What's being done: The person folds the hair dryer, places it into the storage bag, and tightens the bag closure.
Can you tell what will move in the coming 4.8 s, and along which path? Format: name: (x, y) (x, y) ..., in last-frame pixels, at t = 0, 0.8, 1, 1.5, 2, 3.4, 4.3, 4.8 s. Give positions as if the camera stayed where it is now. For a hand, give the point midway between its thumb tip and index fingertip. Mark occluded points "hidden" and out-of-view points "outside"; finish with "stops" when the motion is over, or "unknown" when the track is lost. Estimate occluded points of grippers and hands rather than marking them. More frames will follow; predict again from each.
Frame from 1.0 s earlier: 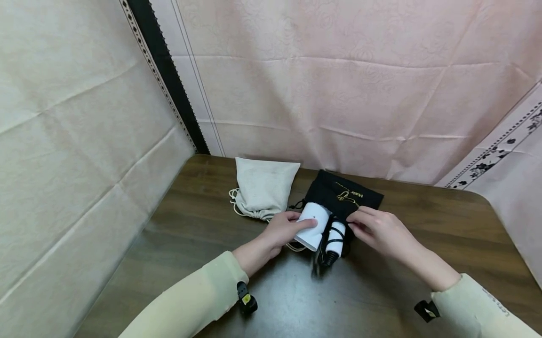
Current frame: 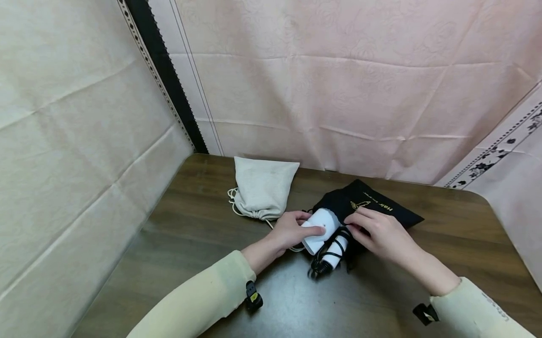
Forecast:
white folded hair dryer with black cord: (325, 238) (323, 240) (323, 241) (320, 237) (317, 236) (317, 239) (314, 247) (315, 246)
black drawstring bag with gold print: (362, 209) (361, 215) (357, 214) (349, 215) (347, 217) (348, 216) (341, 218) (338, 215)
left hand: (317, 224) (316, 227) (316, 226) (311, 218) (307, 220) (309, 213) (301, 216) (298, 222)
right hand: (346, 226) (335, 217) (333, 215) (323, 220) (327, 217) (331, 218) (326, 266) (330, 261)

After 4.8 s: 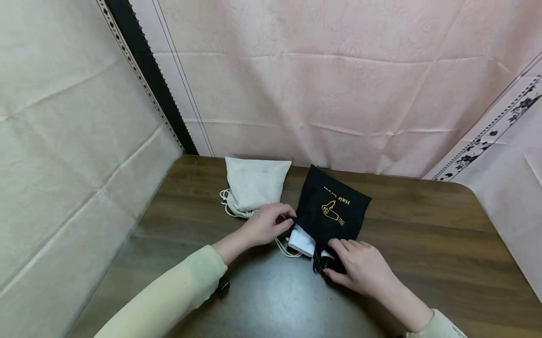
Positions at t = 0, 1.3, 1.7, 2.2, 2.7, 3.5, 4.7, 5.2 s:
white folded hair dryer with black cord: (310, 244) (310, 235) (310, 236) (323, 216) (320, 198) (323, 206) (327, 244) (329, 236)
black drawstring bag with gold print: (331, 212) (324, 210) (324, 211) (324, 202) (325, 202) (328, 211) (316, 217) (320, 217)
left hand: (292, 221) (287, 214) (287, 224) (290, 199) (283, 187) (285, 201) (284, 237) (289, 235)
right hand: (325, 258) (346, 257) (341, 257) (356, 228) (367, 201) (372, 212) (357, 242) (364, 230)

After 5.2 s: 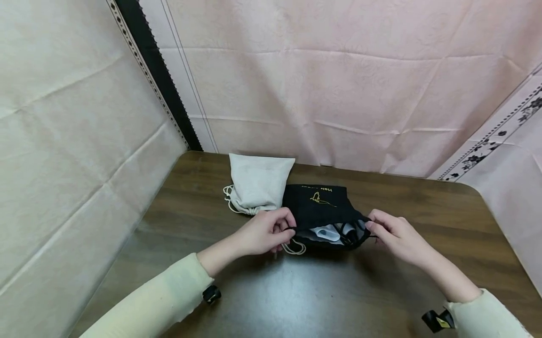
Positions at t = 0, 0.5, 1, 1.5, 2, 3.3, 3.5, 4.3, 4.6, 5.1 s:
white folded hair dryer with black cord: (332, 234) (331, 234) (329, 226) (322, 231) hidden hidden hidden hidden hidden hidden
left hand: (291, 232) (284, 231) (269, 224) (250, 222) (233, 223) (280, 232) (280, 231) (273, 232) stops
right hand: (367, 229) (371, 232) (391, 229) (397, 233) (417, 240) (358, 233) (356, 225) (344, 215) (334, 216) (332, 217)

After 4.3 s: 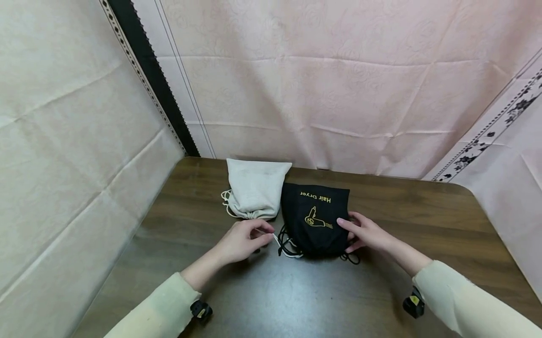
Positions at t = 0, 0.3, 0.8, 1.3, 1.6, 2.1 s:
black drawstring bag with gold print: (316, 220) (316, 220) (315, 220) (315, 220) (317, 217) (325, 196)
left hand: (271, 235) (270, 234) (268, 235) (266, 234) (263, 234) (260, 230)
right hand: (341, 217) (332, 218) (329, 219) (332, 211) (337, 204) (343, 186)

